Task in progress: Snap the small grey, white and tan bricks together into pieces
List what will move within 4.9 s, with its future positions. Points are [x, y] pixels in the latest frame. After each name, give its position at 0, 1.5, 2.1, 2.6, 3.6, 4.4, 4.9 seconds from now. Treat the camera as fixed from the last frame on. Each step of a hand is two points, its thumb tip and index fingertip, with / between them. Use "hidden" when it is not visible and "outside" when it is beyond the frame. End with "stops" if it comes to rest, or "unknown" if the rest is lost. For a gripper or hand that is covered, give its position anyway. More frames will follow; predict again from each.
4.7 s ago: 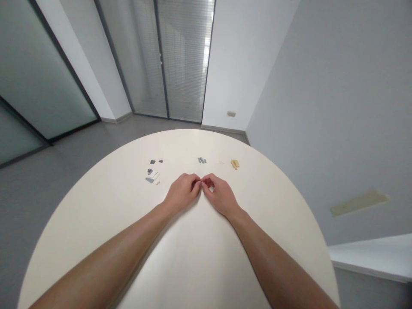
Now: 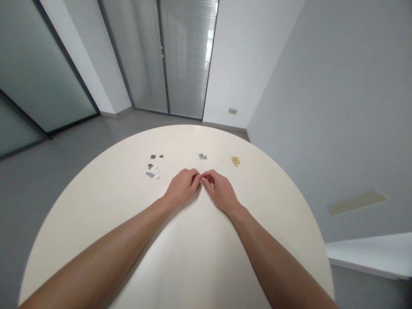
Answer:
small tan brick: [201, 177] [201, 177] [201, 178] [201, 177] [200, 176] [200, 177] [215, 175]
right hand: [204, 179]/[201, 178] [203, 180]/[201, 179] [204, 181]/[201, 179] [203, 180]/[202, 179] [202, 178]/[200, 177] [203, 178]/[201, 176] [218, 176]/[215, 177]

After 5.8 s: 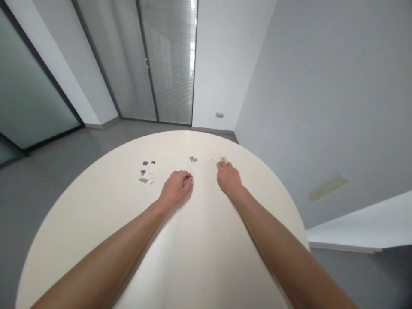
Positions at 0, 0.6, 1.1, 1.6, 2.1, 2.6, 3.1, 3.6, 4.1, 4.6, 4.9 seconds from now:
small tan brick: [218, 171] [222, 167] [225, 163] stops
small white brick: [149, 176] [149, 176] hidden hidden hidden [195, 179] [197, 181] [198, 181] stops
left hand: [190, 178]/[192, 181] [189, 178]/[191, 179] [181, 180]/[172, 173] [179, 178]/[171, 172] [187, 179]/[186, 170] [191, 182]/[195, 174] [195, 183]/[198, 180] [194, 182]/[194, 183] stops
right hand: [221, 170]/[218, 167] [219, 170]/[216, 167] [217, 174]/[213, 172] [217, 174]/[213, 172] [217, 174]/[213, 172] [201, 183]/[199, 178] [199, 184]/[197, 185] [202, 181]/[201, 183] [202, 178]/[200, 176] [201, 179]/[200, 180] [200, 178]/[200, 182]

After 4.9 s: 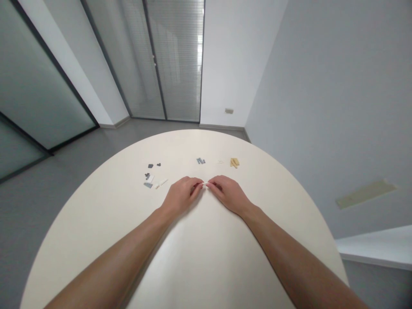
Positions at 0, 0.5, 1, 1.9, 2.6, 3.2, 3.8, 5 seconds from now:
small white brick: [205, 184] [205, 182] [206, 183] [205, 184] [205, 185] [217, 176] [219, 165] [221, 162]
right hand: [208, 184]/[207, 187] [209, 185]/[206, 181] [208, 184]/[206, 183] [207, 186]/[205, 182] [207, 187]/[202, 184] [218, 178]/[217, 174] [220, 166]/[219, 164] [217, 182]/[216, 175]

